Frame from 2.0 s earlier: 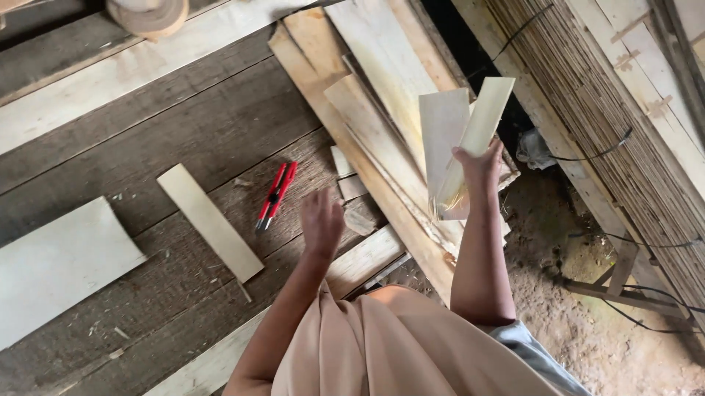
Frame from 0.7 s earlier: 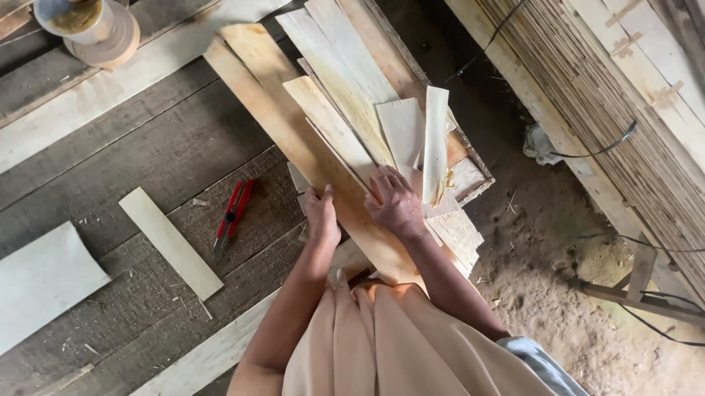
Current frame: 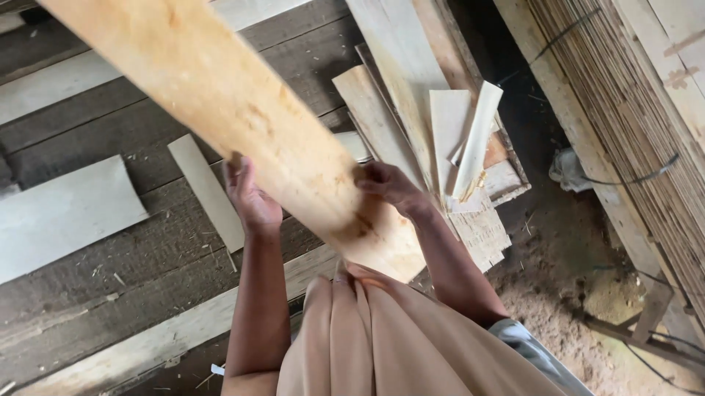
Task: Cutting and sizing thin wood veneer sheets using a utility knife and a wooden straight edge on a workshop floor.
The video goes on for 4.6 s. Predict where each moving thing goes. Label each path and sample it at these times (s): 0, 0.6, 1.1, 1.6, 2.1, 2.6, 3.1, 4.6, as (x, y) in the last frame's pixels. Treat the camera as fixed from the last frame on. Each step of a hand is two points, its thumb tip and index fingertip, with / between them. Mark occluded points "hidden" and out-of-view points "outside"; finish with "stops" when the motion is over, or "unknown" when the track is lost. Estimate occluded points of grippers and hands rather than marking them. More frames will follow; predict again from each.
long tan veneer sheet: (237, 110) (294, 70) (267, 152) (185, 247) (165, 271) (150, 288) stops
red utility knife: (268, 176) (268, 176) (268, 176) (268, 176) (268, 176) (265, 189) (273, 193) (189, 138)
wooden straight edge: (207, 192) (207, 192) (207, 192) (207, 192) (207, 192) (207, 192) (207, 192) (182, 126)
left hand: (252, 160)/(240, 157) (314, 274)/(319, 262) (160, 284)/(181, 265) (118, 304)/(138, 293) (97, 314)/(120, 312) (87, 321)/(46, 341) (196, 263)/(168, 233) (171, 247)/(170, 231)
right hand: (354, 189)/(356, 177) (316, 169)/(328, 162) (224, 242)/(235, 226) (176, 299)/(180, 292) (257, 202)/(244, 196) (286, 188)/(270, 181) (287, 187)/(277, 179) (174, 153)/(184, 124)

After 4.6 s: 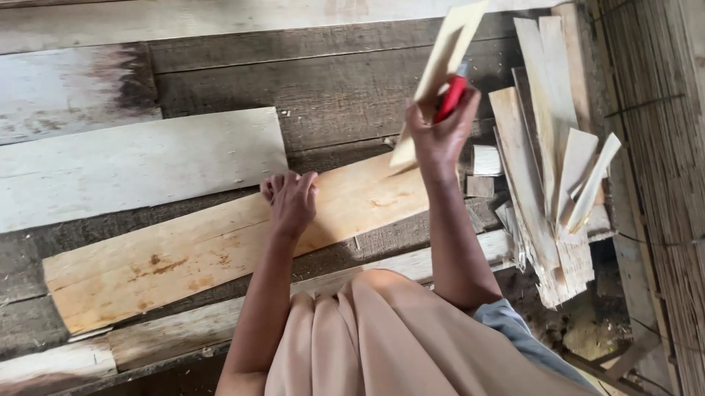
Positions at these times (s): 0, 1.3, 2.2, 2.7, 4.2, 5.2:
red utility knife: (452, 95) (423, 223) (458, 192) (494, 197) (414, 177) (423, 237)
wooden straight edge: (437, 82) (393, 190) (391, 195) (392, 198) stops
left hand: (314, 192)/(316, 176) (364, 207)/(369, 181) (388, 225)/(375, 179) (389, 222)/(381, 181) (389, 233)/(378, 181) (390, 232)/(378, 179)
right hand: (405, 104)/(442, 81) (390, 238)/(407, 200) (421, 203)/(422, 194) (465, 177)/(458, 181) (392, 186)/(396, 184) (411, 248)/(413, 243)

